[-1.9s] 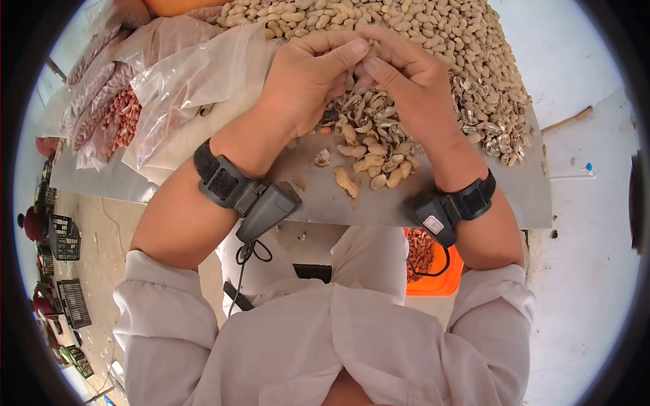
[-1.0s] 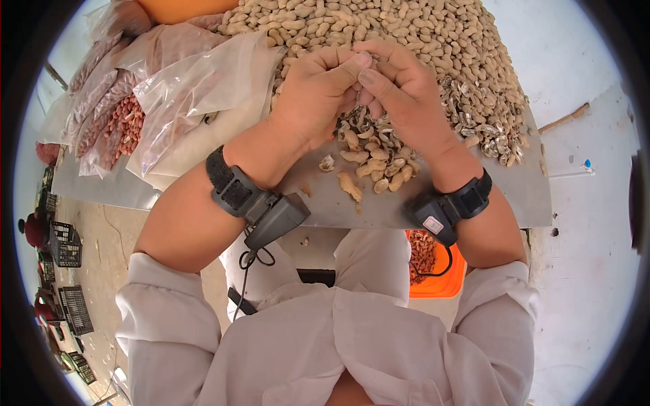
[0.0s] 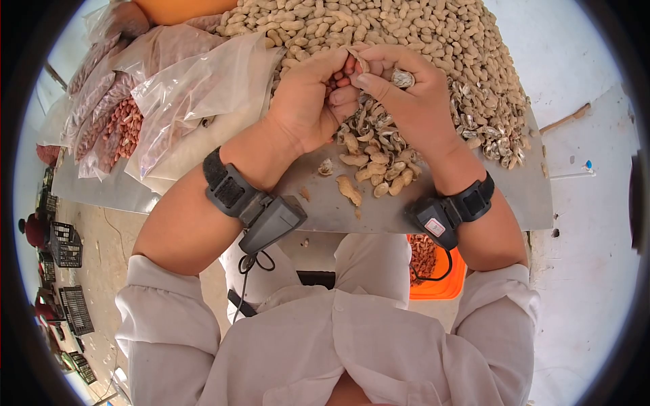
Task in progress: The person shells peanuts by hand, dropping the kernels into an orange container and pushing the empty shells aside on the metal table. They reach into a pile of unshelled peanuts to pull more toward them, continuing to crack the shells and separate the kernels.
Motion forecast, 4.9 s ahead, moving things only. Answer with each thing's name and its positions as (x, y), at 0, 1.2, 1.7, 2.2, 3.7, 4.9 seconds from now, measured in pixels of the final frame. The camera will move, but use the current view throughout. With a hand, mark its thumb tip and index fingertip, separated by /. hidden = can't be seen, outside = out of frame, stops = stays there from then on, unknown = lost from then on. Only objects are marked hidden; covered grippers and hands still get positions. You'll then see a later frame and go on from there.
handful of red peanut kernels: (341, 75) (312, 70) hidden hidden hidden (239, 82)
clear plastic bag: (199, 94) (199, 94) (199, 94) (199, 94) (209, 53) (193, 54)
left hand: (341, 51)/(351, 68) (320, 38)/(338, 34) (355, 46)/(358, 71) (360, 104)/(364, 122) (257, 87)/(254, 85) (217, 73)/(217, 72)
right hand: (365, 79)/(361, 58) (336, 140)/(330, 135) (368, 80)/(372, 74) (413, 50)/(411, 41) (429, 51)/(427, 39) (422, 53)/(417, 37)

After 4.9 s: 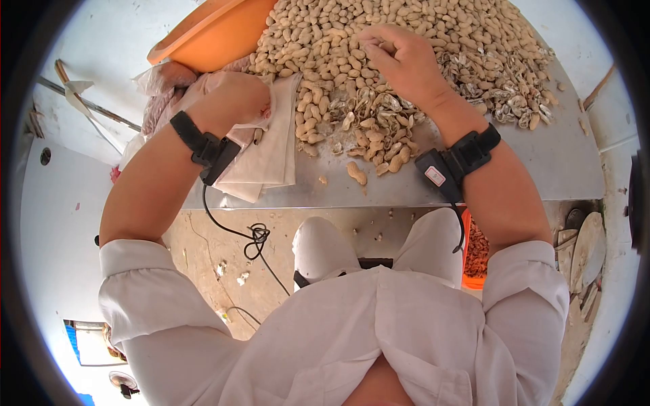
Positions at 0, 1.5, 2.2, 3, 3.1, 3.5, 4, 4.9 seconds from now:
clear plastic bag: (232, 96) (236, 123) (239, 128) stops
pile of empty peanut shells: (378, 129) (372, 139) (491, 109) (490, 122) stops
left hand: (248, 107)/(249, 107) (221, 99)/(219, 81) (291, 124)/(295, 108) (284, 142)/(288, 129) (281, 138)/(287, 127) (276, 139)/(285, 127) (286, 142)/(291, 128) (287, 146)/(292, 131)
right hand: (371, 48)/(363, 37) (339, 133)/(329, 111) (453, 109)/(453, 96) (447, 110)/(440, 97) (439, 100)/(429, 84) (427, 105)/(413, 87) (428, 95)/(411, 77) (486, 107)/(479, 91)

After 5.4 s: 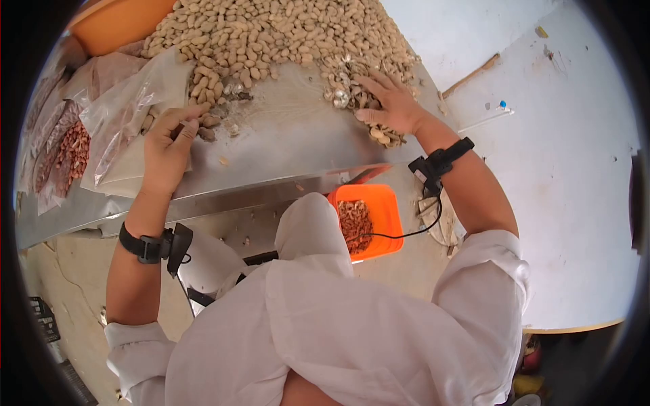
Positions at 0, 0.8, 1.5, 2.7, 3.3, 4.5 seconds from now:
pile of empty peanut shells: (374, 105) (387, 109) (391, 102) (403, 110) (403, 110) (386, 102)
left hand: (194, 123)/(201, 108) (197, 123)/(204, 111) (198, 122)/(205, 110) (197, 124)/(201, 114) (199, 124)/(204, 113) (206, 128)/(211, 118)
right hand: (358, 116)/(359, 77) (374, 106)/(375, 93) (384, 96)/(385, 87) (402, 209)/(403, 204) (346, 120)/(329, 101) (361, 96)/(349, 79)

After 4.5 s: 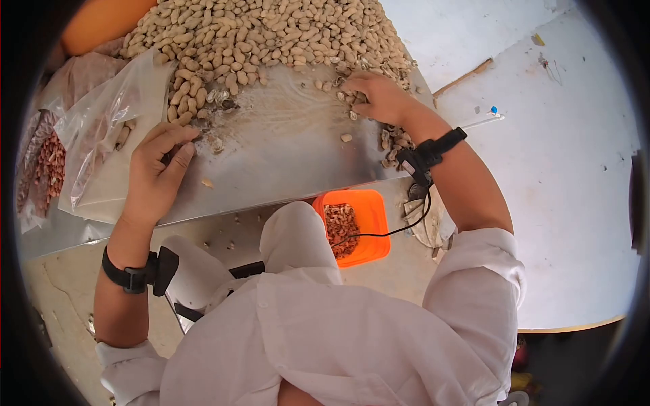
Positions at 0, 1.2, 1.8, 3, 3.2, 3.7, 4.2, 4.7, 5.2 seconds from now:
pile of empty peanut shells: (384, 114) (389, 135) (412, 170) (442, 155) (442, 155) (433, 146) (425, 140) (429, 126) (429, 126)
right hand: (358, 106)/(346, 87) (369, 128)/(368, 103) (409, 164)/(406, 146) (399, 168)/(400, 161) (430, 180)/(430, 176) (372, 87)/(373, 71) (415, 160)/(416, 147) (442, 163)/(442, 159) (401, 92)/(400, 84)

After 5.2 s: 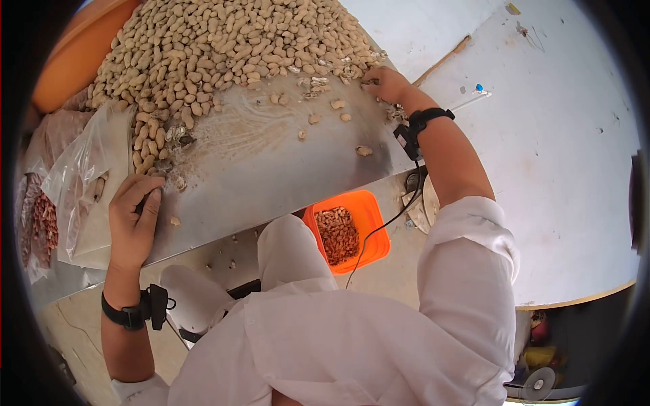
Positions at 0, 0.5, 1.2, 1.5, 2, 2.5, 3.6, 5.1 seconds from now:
pile of empty peanut shells: (397, 114) (397, 114) (394, 130) (391, 144) (337, 225) stops
right hand: (368, 88)/(367, 79) (431, 116)/(428, 110) (385, 122)/(387, 104) (385, 144)/(385, 127) (430, 175)/(430, 161) (409, 96)/(410, 86) (302, 105)/(314, 78) (357, 158)/(353, 152)

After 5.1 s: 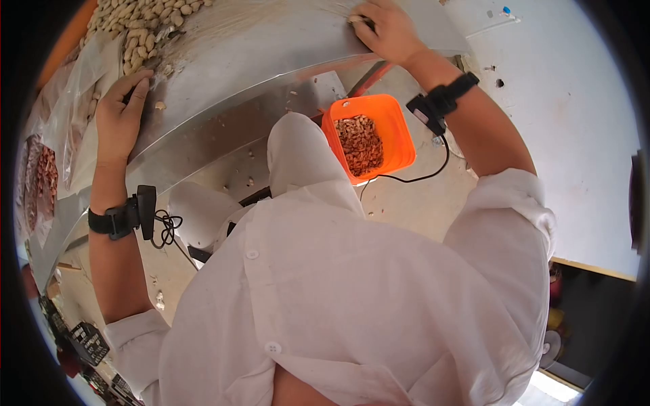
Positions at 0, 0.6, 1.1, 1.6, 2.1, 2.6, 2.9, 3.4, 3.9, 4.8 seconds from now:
orange plastic bin: (369, 138) (369, 140) (373, 140) (370, 141) (371, 142) (375, 150) stops
left hand: (143, 83)/(146, 73) (139, 85)/(145, 69) (137, 83)/(146, 66) (134, 80)/(135, 60) (127, 83)/(125, 62) (124, 83)/(123, 62) (123, 84)/(121, 63) (126, 82)/(125, 64) stops
right hand: (361, 20)/(356, 16) (405, 148)/(406, 139) (406, 165)/(406, 151) (401, 159)/(401, 146) (410, 158)/(412, 147) (398, 156)/(392, 144) (362, 179)/(354, 175) (342, 179)/(332, 180) (402, 161)/(403, 160) (348, 176)/(340, 169)

